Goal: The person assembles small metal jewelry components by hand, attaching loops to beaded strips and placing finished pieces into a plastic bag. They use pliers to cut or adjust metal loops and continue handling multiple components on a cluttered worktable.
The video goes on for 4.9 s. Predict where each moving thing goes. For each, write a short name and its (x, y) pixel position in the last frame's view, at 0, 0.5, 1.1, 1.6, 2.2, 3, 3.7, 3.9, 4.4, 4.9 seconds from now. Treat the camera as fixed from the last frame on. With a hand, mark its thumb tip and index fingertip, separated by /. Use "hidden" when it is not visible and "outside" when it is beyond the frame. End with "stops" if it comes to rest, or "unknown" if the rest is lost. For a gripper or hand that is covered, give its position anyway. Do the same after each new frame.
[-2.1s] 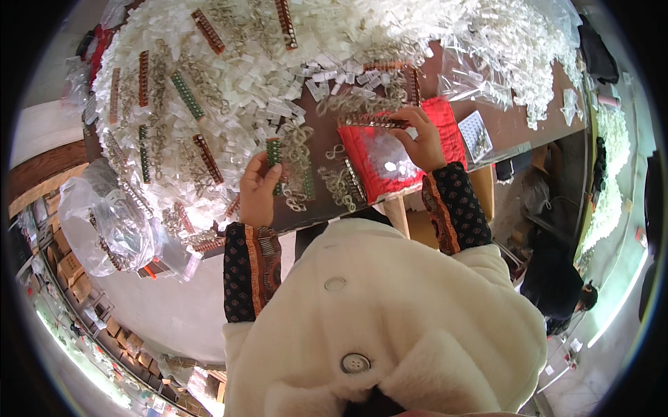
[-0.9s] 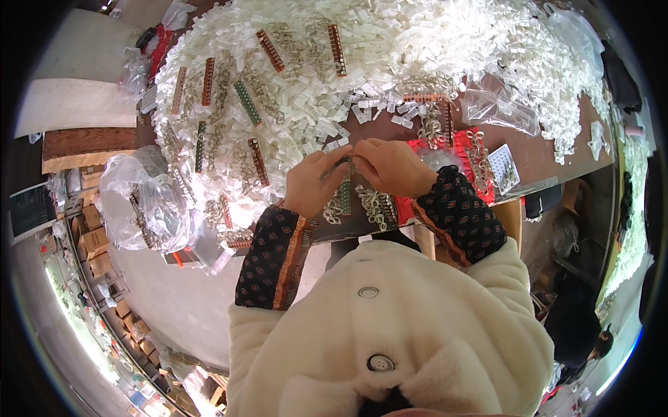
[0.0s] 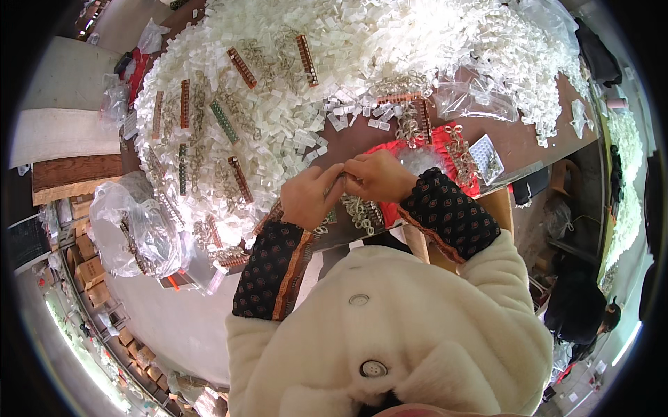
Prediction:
green beaded strip with metal loops: (341, 175) (351, 195) (332, 174) (324, 146) (333, 137) (332, 139) (336, 149) (336, 148) (334, 144) (324, 141)
left hand: (340, 183)/(339, 167) (351, 201)/(349, 188) (333, 176)/(332, 163) (327, 147)/(326, 139) (333, 145)/(331, 134) (337, 145)/(333, 135) (338, 154)/(336, 139) (337, 154)/(334, 138) (332, 149)/(332, 132) (322, 144)/(319, 130)
right hand: (349, 180)/(357, 178) (359, 199)/(364, 195) (360, 175)/(366, 172) (335, 149)/(344, 150) (337, 147)/(335, 145) (341, 143)/(347, 138) (344, 153)/(348, 149) (341, 149)/(348, 147) (341, 148)/(348, 145) (332, 140)/(344, 136)

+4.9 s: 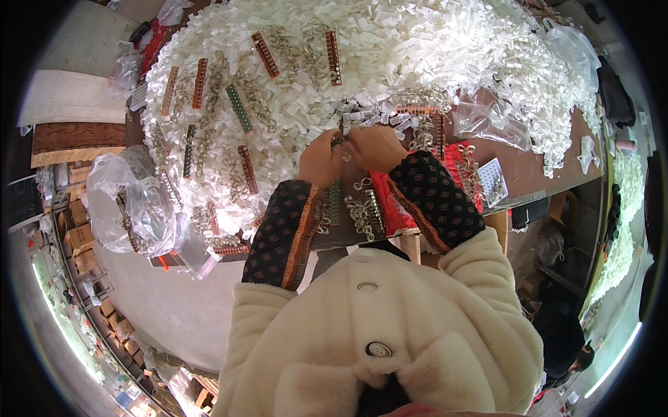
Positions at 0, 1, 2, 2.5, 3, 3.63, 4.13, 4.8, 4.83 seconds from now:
green beaded strip with metal loops: (338, 142) (342, 143) (340, 138) (339, 146) (344, 139) (352, 138) (333, 146) (339, 148) (339, 148)
left hand: (336, 145)/(334, 130) (341, 148)/(343, 132) (337, 145)/(337, 126) (337, 152)/(340, 132) (339, 149)/(338, 133) (353, 145)/(348, 132) (331, 153)/(334, 133) (338, 154)/(343, 136) (339, 155)/(344, 137)
right hand: (346, 143)/(359, 140) (347, 144)/(348, 139) (344, 143)/(346, 137) (345, 152)/(354, 150) (348, 148)/(355, 147) (349, 146)/(357, 144) (344, 159)/(341, 146) (350, 152)/(351, 149) (350, 153)/(349, 150)

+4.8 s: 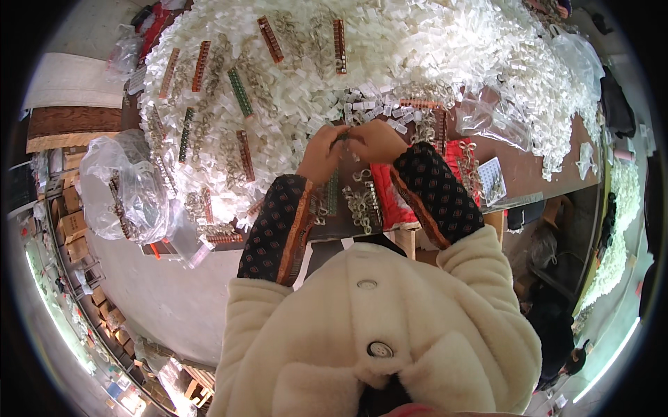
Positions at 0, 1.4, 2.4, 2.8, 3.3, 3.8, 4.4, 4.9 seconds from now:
green beaded strip with metal loops: (340, 138) (343, 141) (345, 141) (338, 137) (337, 134) (328, 132) (349, 130) (350, 133)
left hand: (340, 145)/(346, 126) (338, 147)/(349, 128) (338, 147)/(349, 128) (335, 141)/(344, 124) (332, 136)/(344, 115) (333, 132)/(335, 120) (347, 136)/(349, 118) (348, 140)/(348, 125)

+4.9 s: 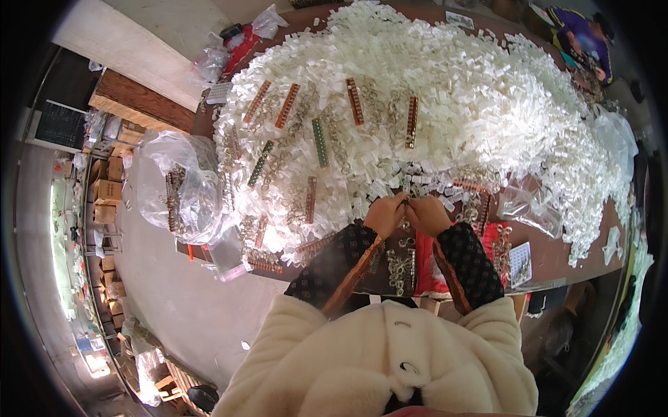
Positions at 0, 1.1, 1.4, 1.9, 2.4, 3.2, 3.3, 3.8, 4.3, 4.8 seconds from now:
green beaded strip with metal loops: (405, 202) (399, 204) (398, 199) (397, 197) (396, 200) (392, 205) stops
left hand: (401, 208)/(404, 194) (396, 205)/(405, 188) (390, 200)/(396, 184) (391, 200)/(390, 198) (392, 202)/(391, 205) (391, 209)/(388, 209) (390, 207)/(387, 209) (389, 208)/(384, 211) (390, 207)/(387, 209) (390, 203)/(387, 207)
right hand: (406, 208)/(413, 211) (403, 207)/(409, 208) (404, 203)/(409, 204) (402, 202)/(404, 198) (402, 206)/(405, 202) (398, 211)/(403, 209) stops

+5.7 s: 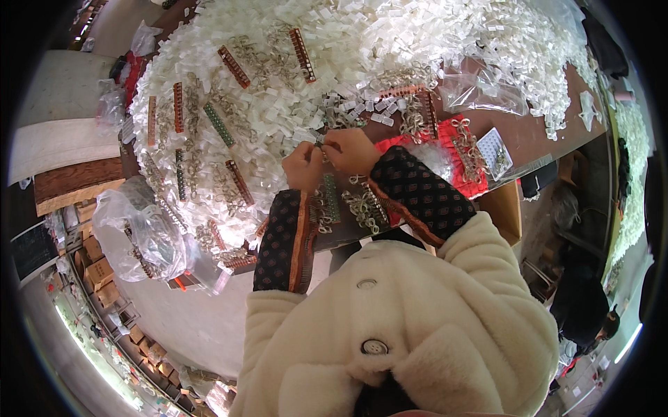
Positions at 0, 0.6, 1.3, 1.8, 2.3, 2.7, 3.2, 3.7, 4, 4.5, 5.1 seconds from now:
green beaded strip with metal loops: (318, 146) (316, 144) (316, 135) (318, 139) (371, 291) (354, 344) (338, 345) (344, 350) (344, 356) (342, 364) (359, 372)
left hand: (317, 149)/(316, 152) (314, 146)/(313, 149) (312, 140)/(316, 145) (314, 148)/(313, 143) (342, 267)/(333, 268) (323, 331)/(321, 333) (305, 383)/(313, 339) (315, 378)/(317, 346) (320, 362)/(320, 355) (295, 373)/(315, 363) (294, 357)/(319, 353)
right hand: (326, 148)/(331, 148) (322, 147)/(329, 146) (325, 140)/(327, 140) (330, 143)/(327, 134) (374, 273)/(360, 266) (371, 328)/(360, 317) (351, 321)/(344, 313) (352, 327)/(351, 318) (356, 340)/(355, 328) (350, 348)/(358, 338) (346, 369)/(350, 358)

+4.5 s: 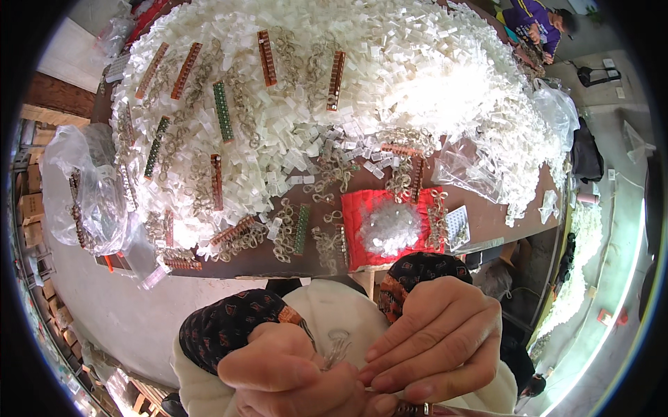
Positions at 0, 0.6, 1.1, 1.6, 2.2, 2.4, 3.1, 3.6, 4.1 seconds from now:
green beaded strip with metal loops: (412, 408) (418, 411) outside outside outside (389, 379) (166, 296) (148, 322) (136, 306)
orange-handled cutting pliers: (109, 263) (109, 263) (109, 263) (109, 263) (109, 263) (109, 263) (109, 263) (114, 248) (99, 253)
left hand: outside/(379, 412) (338, 409)/(348, 401) (303, 407)/(322, 404) outside outside (352, 352)/(345, 360) (170, 300)/(157, 287) (148, 322)/(146, 318) (135, 305)/(134, 301)
right hand: (404, 394)/(416, 385) (400, 412)/(416, 401) (406, 413)/(414, 406) outside outside (373, 368)/(390, 355) (172, 295)/(170, 289) (116, 252)/(126, 247) (99, 252)/(105, 253)

